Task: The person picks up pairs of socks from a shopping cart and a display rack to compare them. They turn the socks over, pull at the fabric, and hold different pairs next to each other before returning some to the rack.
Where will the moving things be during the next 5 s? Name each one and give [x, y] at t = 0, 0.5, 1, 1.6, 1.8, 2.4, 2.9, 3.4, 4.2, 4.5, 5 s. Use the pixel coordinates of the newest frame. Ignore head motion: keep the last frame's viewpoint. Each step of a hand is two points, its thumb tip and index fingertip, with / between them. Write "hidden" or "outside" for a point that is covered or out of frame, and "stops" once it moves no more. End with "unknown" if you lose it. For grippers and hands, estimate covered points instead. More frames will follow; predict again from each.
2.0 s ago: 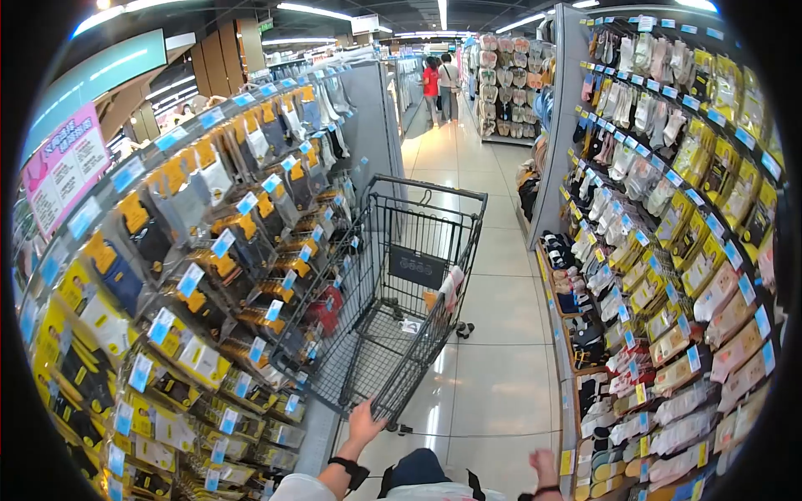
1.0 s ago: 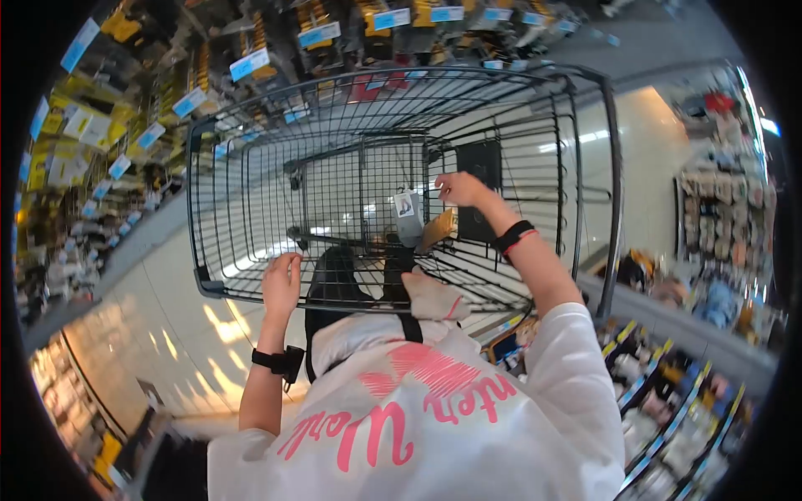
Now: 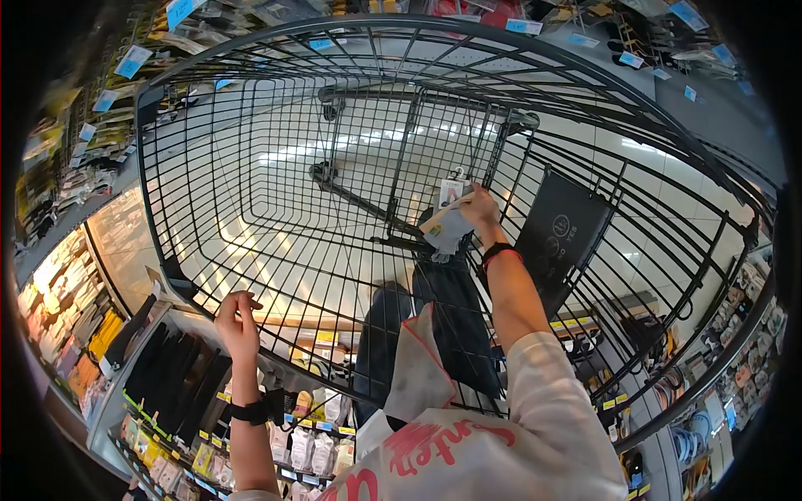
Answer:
light blue socks on tan card: [447, 228] [440, 229] [445, 227] [361, 265] [268, 354] [158, 465] [121, 410] [136, 419] [232, 493] [247, 474] [176, 447]
gray CCUMI socks: [449, 198] [452, 192] [443, 197] [354, 226] [257, 301] [124, 400] [110, 355] [136, 372] [203, 454] [236, 448] [204, 440]
left hand: [242, 295]/[249, 299] [239, 297]/[248, 300] [235, 301]/[244, 304] [234, 320]/[235, 315] [245, 346]/[212, 317] [152, 443]/[133, 419] [115, 385]/[111, 361] [143, 406]/[139, 378] [230, 486]/[208, 462] [245, 472]/[235, 453] [202, 452]/[196, 441]
right hand: [460, 204]/[473, 185] [446, 208]/[449, 199] [448, 200]/[456, 192] [370, 252]/[370, 231] [281, 358]/[277, 331] [123, 486]/[106, 478] [124, 420]/[115, 410] [135, 428]/[127, 419] outside/[251, 491] [279, 493]/[263, 478] [204, 457]/[191, 447]

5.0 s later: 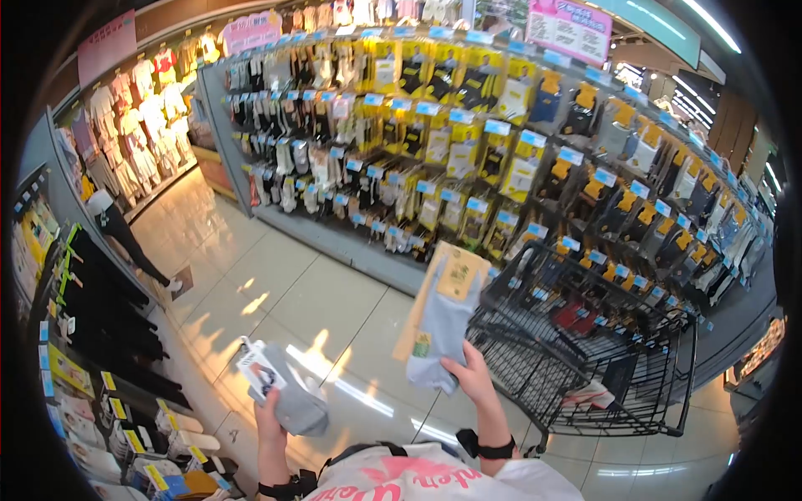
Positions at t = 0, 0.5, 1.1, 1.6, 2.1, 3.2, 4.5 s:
light blue socks on tan card: [442, 318] [311, 280] [265, 198] [252, 181] [210, 172] [238, 133] [253, 111]
gray CCUMI socks: [286, 391] [212, 382] [181, 275] [179, 241] [174, 212] [193, 168] [240, 135]
white socks with white label: hidden [244, 388] [204, 273] [192, 238] [185, 213] [204, 170] hidden
left hand: [275, 391]/[271, 377] [195, 375]/[203, 371] [170, 270]/[175, 273] [169, 237]/[177, 238] [168, 207]/[174, 210] [189, 163]/[193, 168] [237, 133]/[242, 135]
right hand: [443, 362]/[444, 341] [323, 319]/[323, 305] [270, 222]/[274, 215] [252, 201]/[257, 196] [209, 188]/[215, 185] [235, 144]/[240, 143] [245, 127]/[253, 127]

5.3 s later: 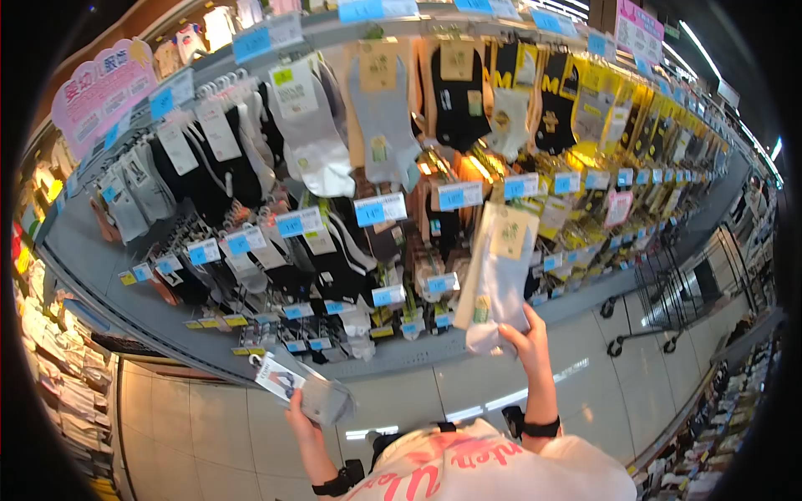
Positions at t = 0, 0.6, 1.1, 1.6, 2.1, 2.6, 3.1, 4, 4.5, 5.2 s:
light blue socks on tan card: [499, 278] [455, 173] [369, 124] [395, 120] [389, 114] [393, 130] stops
gray CCUMI socks: [305, 388] [284, 386] [264, 398] [265, 399] [275, 403] [276, 377] [358, 360] [487, 360] [492, 367] [370, 472]
white socks with white label: hidden hidden hidden hidden hidden hidden hidden [418, 392] [348, 454] outside
left hand: [295, 393]/[293, 382] [272, 391]/[274, 381] [255, 403]/[256, 392] [257, 405]/[257, 393] [266, 410]/[266, 400] [269, 388]/[264, 373] [358, 371]/[355, 352] [412, 396]/[414, 382] [338, 454]/[334, 440] outside/[259, 497]
right hand: [502, 328]/[507, 305] [484, 212]/[479, 201] [409, 153]/[405, 142] [424, 153]/[419, 145] [410, 161]/[414, 150] [409, 221]/[411, 194] [396, 374]/[398, 356] [505, 363]/[500, 355] [497, 376]/[501, 347] [372, 485]/[381, 459]

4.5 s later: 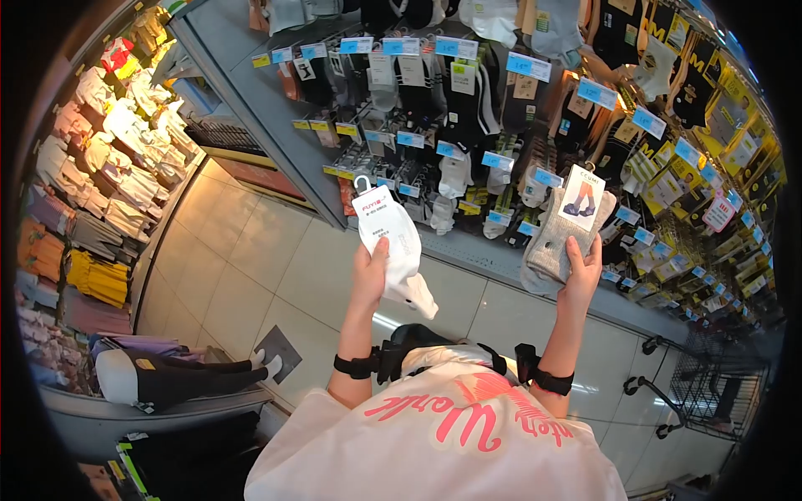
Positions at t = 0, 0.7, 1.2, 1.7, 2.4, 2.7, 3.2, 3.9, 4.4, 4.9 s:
gray CCUMI socks: [568, 233] [403, 266] [374, 313] [380, 330] [418, 372] [396, 354] [399, 359] [397, 353] [401, 360] [400, 346]
white socks with white label: [391, 248] [271, 271] [248, 279] [243, 289] [256, 295] [253, 293] [261, 291] [262, 301] [261, 304] [261, 296]
left hand: [384, 239]/[387, 229] [266, 273]/[273, 262] [248, 292]/[252, 273] [243, 301]/[248, 285] [247, 291]/[259, 285] [243, 292]/[254, 283] [250, 294]/[261, 284] [251, 303]/[262, 295] [253, 303]/[263, 296] [253, 298]/[261, 288]
right hand: [570, 239]/[583, 224] [395, 279]/[422, 259] [366, 329]/[395, 310] [370, 346]/[398, 328] [413, 392]/[433, 368] [392, 372]/[411, 356] [389, 375]/[413, 357] [395, 369]/[414, 352] [397, 378]/[421, 358] [397, 362]/[422, 340]

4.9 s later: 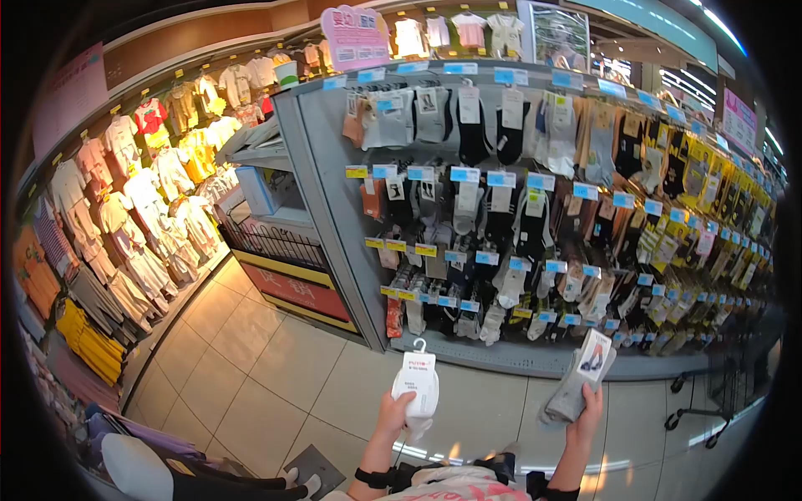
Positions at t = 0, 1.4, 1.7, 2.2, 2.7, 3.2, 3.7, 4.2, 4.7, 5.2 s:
gray CCUMI socks: [579, 378] [485, 202] [466, 166] [463, 167] [460, 168] [461, 176] [459, 186] [448, 220] [424, 218] [430, 239]
white socks with white label: [416, 390] [320, 345] [313, 308] [322, 277] [321, 260] [324, 250] [320, 249] [302, 258] [293, 272] [293, 274]
left hand: [410, 391]/[411, 383] [314, 347]/[313, 341] [309, 308]/[309, 304] [316, 277]/[318, 275] [313, 260]/[316, 258] [316, 250]/[320, 247] [314, 251]/[318, 246] [297, 258]/[301, 255] [284, 271]/[288, 268] [285, 273]/[290, 271]
right hand: [584, 386]/[589, 370] [487, 203]/[492, 194] [468, 169]/[473, 162] unknown

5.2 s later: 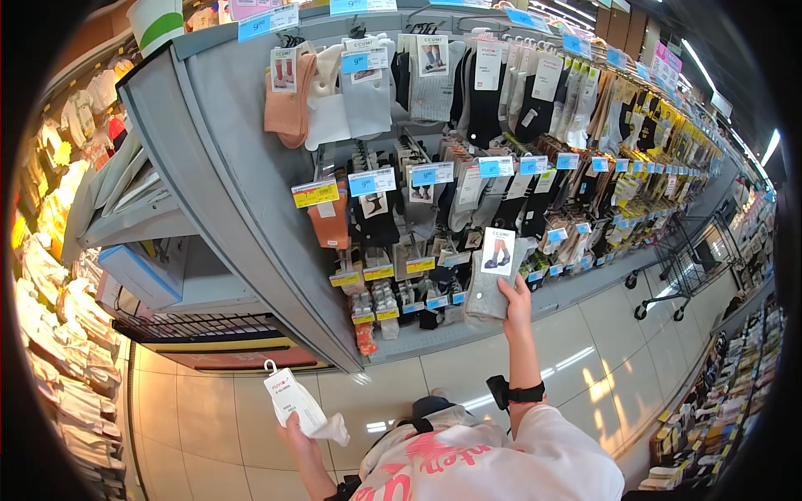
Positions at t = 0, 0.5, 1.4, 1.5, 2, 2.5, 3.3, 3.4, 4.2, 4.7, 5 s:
gray CCUMI socks: [495, 276] [491, 281] [555, 288] [555, 289] [549, 248] [516, 128] [467, 110] [466, 111] [434, 85] [472, 91] [438, 82]
white socks with white label: [298, 405] [298, 415] [298, 410] [300, 411] [309, 402] [318, 351] [293, 352] [293, 354] [297, 370] [303, 365] [305, 364]
left hand: [291, 413]/[286, 399] [292, 429]/[284, 411] [291, 418]/[285, 405] [291, 418]/[286, 405] [305, 402]/[298, 389] [312, 352]/[305, 343] [306, 354]/[300, 347] [304, 356]/[299, 349] [296, 376]/[294, 367] [300, 372]/[299, 365] [302, 371]/[301, 363]
right hand: [500, 281]/[502, 267] [499, 286]/[500, 272] [567, 276]/[541, 278] [569, 279]/[540, 285] [563, 238]/[533, 242] [530, 125]/[518, 116] [480, 108]/[474, 103] [480, 109]/[474, 104] [445, 95]/[442, 91] [492, 104]/[477, 100] [449, 101]/[462, 85]

